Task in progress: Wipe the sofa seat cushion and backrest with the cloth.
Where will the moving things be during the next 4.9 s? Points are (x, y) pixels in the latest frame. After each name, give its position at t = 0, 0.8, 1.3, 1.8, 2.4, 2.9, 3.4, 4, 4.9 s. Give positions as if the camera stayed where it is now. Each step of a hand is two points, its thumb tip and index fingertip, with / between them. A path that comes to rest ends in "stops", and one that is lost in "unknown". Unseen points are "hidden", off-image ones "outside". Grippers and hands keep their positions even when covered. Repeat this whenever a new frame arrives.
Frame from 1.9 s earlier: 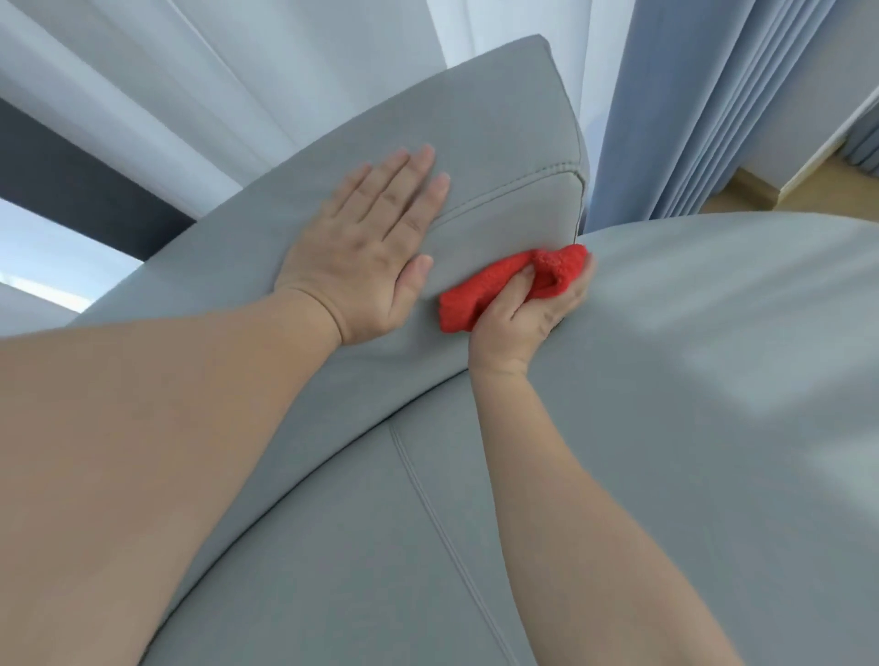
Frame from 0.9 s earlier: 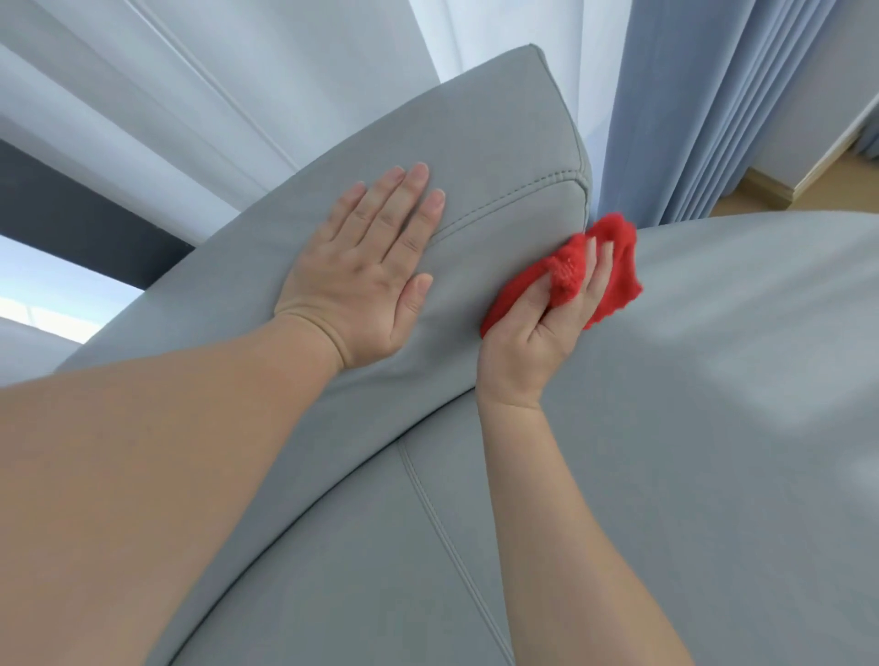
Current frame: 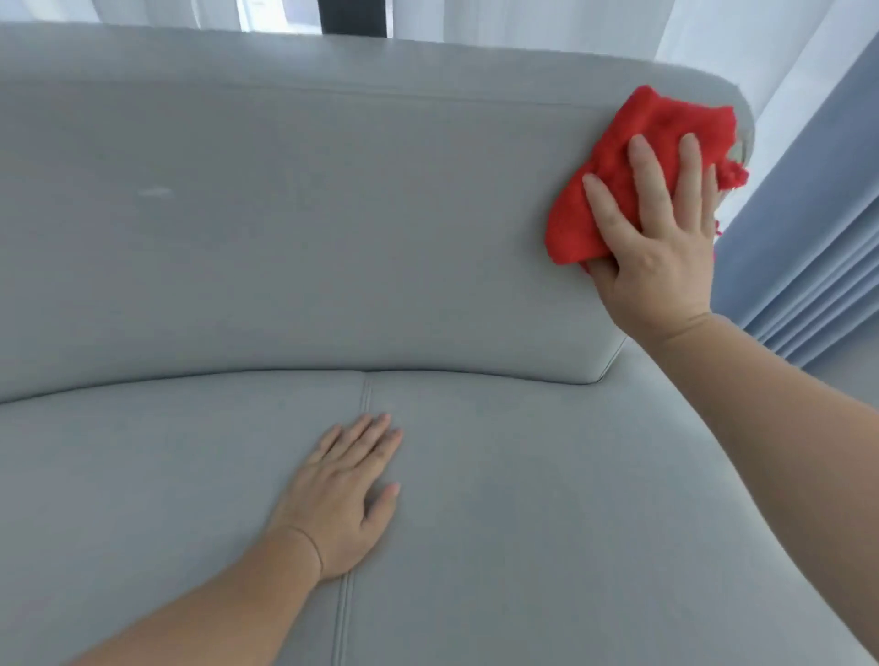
red cleaning cloth: (641, 174) (533, 243) (544, 162) (500, 261) (482, 319) (443, 173) (444, 164) (417, 283) (356, 176)
left hand: (393, 484)/(392, 440) (399, 485)/(403, 434) (397, 480)/(405, 412) (392, 489)/(405, 413) (390, 486)/(403, 412) (399, 477)/(402, 412) (334, 480)/(341, 418) (257, 473)/(274, 404) (266, 467)/(272, 405)
right hand: (585, 227)/(592, 171) (542, 272)/(508, 232) (517, 217)/(508, 148) (501, 308)/(466, 264) (491, 352)/(456, 323) (440, 230)/(411, 164) (431, 215)/(402, 134) (423, 325)/(384, 284) (390, 235)/(325, 191)

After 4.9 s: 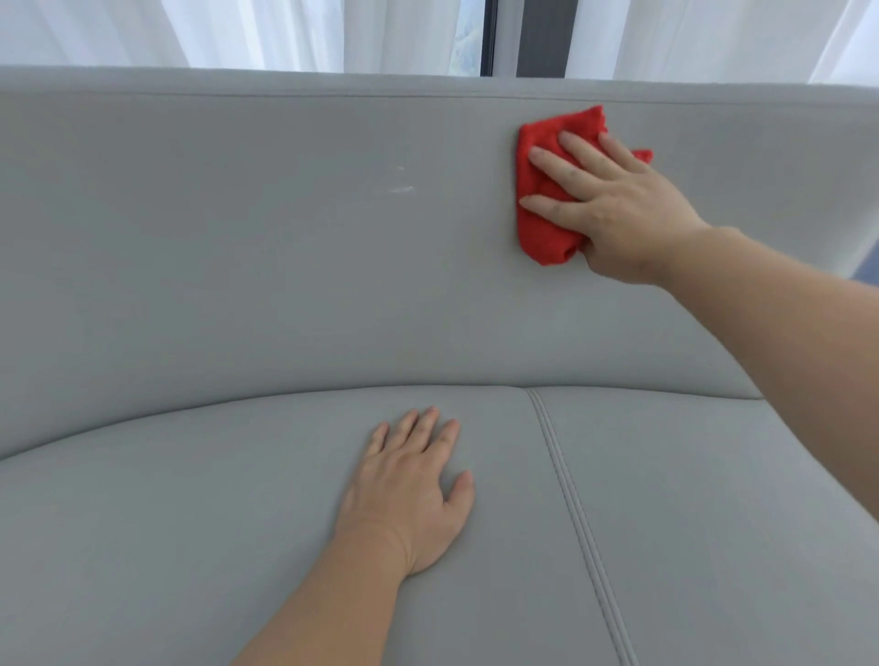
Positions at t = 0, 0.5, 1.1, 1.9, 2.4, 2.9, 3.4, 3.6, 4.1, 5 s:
red cleaning cloth: (563, 181) (552, 189) (516, 342) (487, 145) (489, 149) (469, 244) (460, 340) (450, 317) (431, 175) (380, 346)
left hand: (467, 465)/(455, 406) (466, 467)/(455, 407) (467, 473)/(458, 407) (467, 469)/(455, 408) (271, 515)/(305, 435) (264, 511)/(299, 431) stops
right hand: (585, 235)/(530, 196) (557, 244)/(515, 187) (544, 378)/(502, 364) (497, 195)/(444, 143) (501, 204)/(448, 149) (479, 294)/(438, 261) (480, 369)/(441, 362) (462, 344)/(436, 331) (443, 228)/(401, 188) (409, 380)/(359, 366)

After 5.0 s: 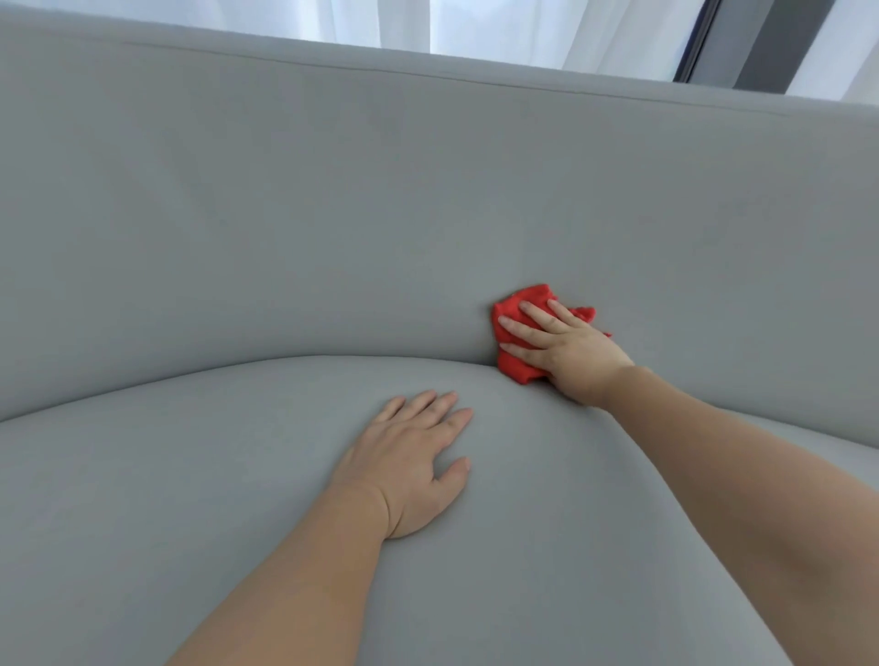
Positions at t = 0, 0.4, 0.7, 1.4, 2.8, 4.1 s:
red cleaning cloth: (533, 331) (521, 269) (519, 160) (520, 147) (394, 236) (333, 299)
left hand: (467, 458)/(476, 396) (467, 456)/(474, 396) (467, 453)/(473, 394) (350, 435)/(361, 379) (222, 461)/(266, 387) (231, 462)/(270, 392)
right hand: (555, 368)/(510, 346) (535, 297)/(502, 274) (514, 204)/(491, 169) (510, 184)/(484, 134) (404, 266)/(363, 233) (353, 331)/(314, 295)

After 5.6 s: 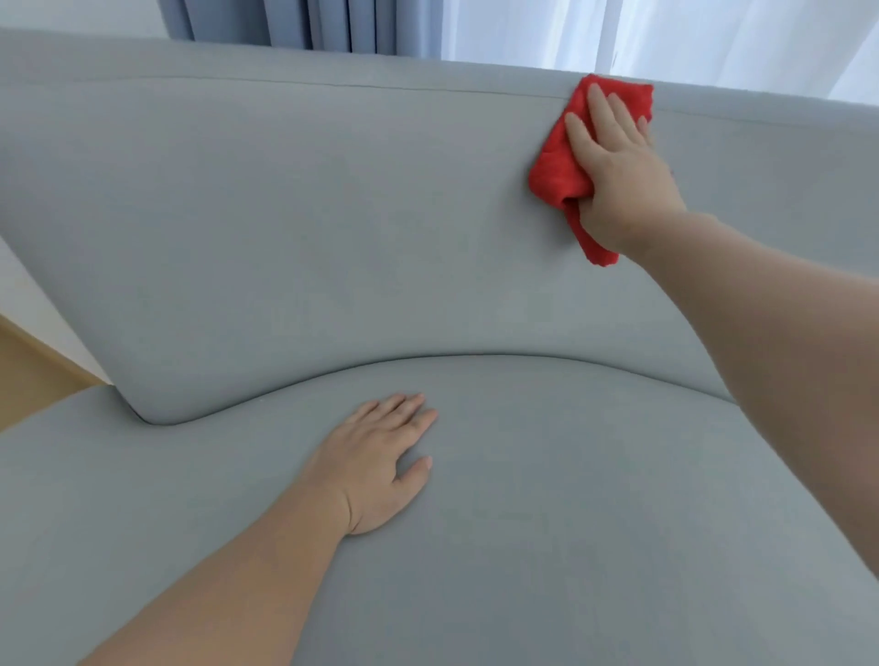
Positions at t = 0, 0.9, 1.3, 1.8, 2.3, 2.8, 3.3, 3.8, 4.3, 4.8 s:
red cleaning cloth: (588, 154) (522, 270) (508, 154) (467, 256) (451, 296) (411, 150) (412, 153) (385, 323) (338, 242) (283, 130)
left hand: (427, 454)/(439, 396) (423, 454)/(438, 393) (421, 454)/(437, 391) (422, 456)/(436, 393) (425, 457)/(437, 398) (425, 451)/(429, 400) (194, 510)/(229, 432) (214, 508)/(229, 456) (215, 514)/(228, 461) (202, 507)/(231, 434)
right hand: (584, 188)/(573, 108) (535, 301)/(500, 269) (508, 202)/(483, 122) (476, 297)/(444, 241) (461, 318)/(426, 284) (424, 183)/(369, 105) (429, 193)/(377, 109) (401, 347)/(360, 331) (354, 266)/(303, 228) (304, 181)/(235, 97)

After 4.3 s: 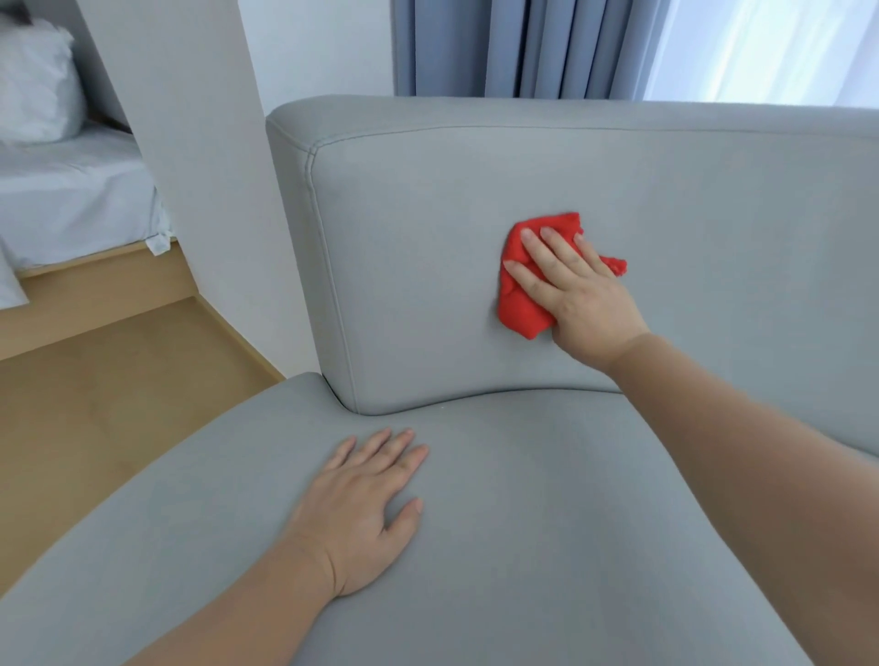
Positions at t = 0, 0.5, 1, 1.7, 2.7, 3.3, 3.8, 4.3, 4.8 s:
red cleaning cloth: (544, 271) (526, 170) (493, 277) (403, 185) (396, 376) (320, 311) (285, 191) (399, 393) outside
left hand: (413, 504)/(418, 458) (418, 496)/(429, 434) (418, 495)/(429, 431) (419, 493)/(426, 434) (252, 549)/(273, 498) (228, 541)/(277, 461) (229, 538)/(274, 459) (233, 548)/(282, 468) (302, 529)/(290, 495)
right hand: (557, 294)/(512, 256) (533, 215)/(493, 143) (498, 313)/(466, 260) (429, 215)/(369, 155) (392, 396)/(396, 332) (298, 340)/(297, 297) (280, 244)/(297, 217) (392, 427)/(387, 418) outside

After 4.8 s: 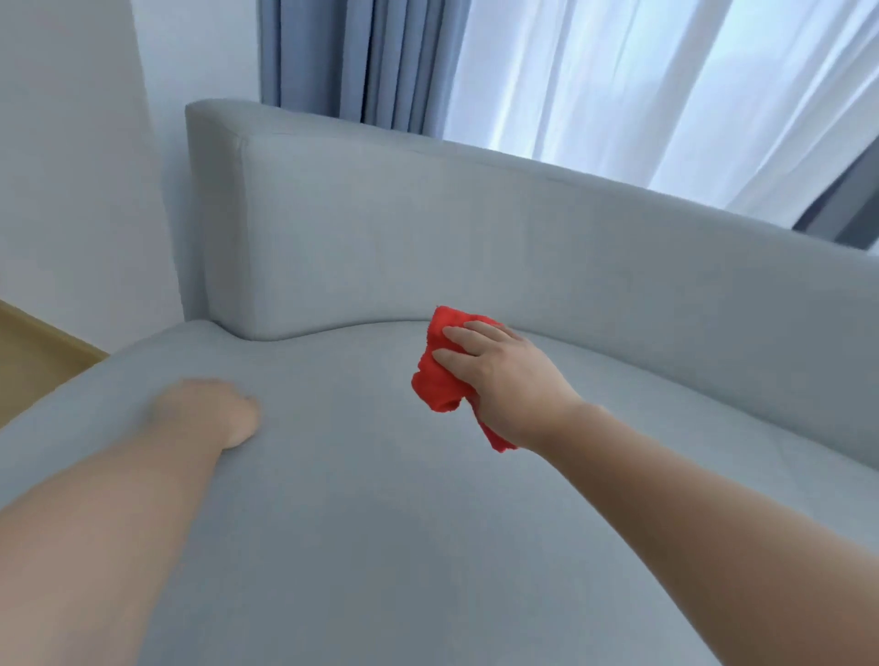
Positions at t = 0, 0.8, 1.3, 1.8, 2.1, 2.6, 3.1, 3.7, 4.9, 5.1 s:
red cleaning cloth: (456, 367) outside outside outside outside outside outside outside hidden hidden
left hand: (240, 396)/(217, 389) outside outside outside outside outside outside outside unknown
right hand: (475, 388)/(442, 366) outside outside outside outside outside outside outside unknown

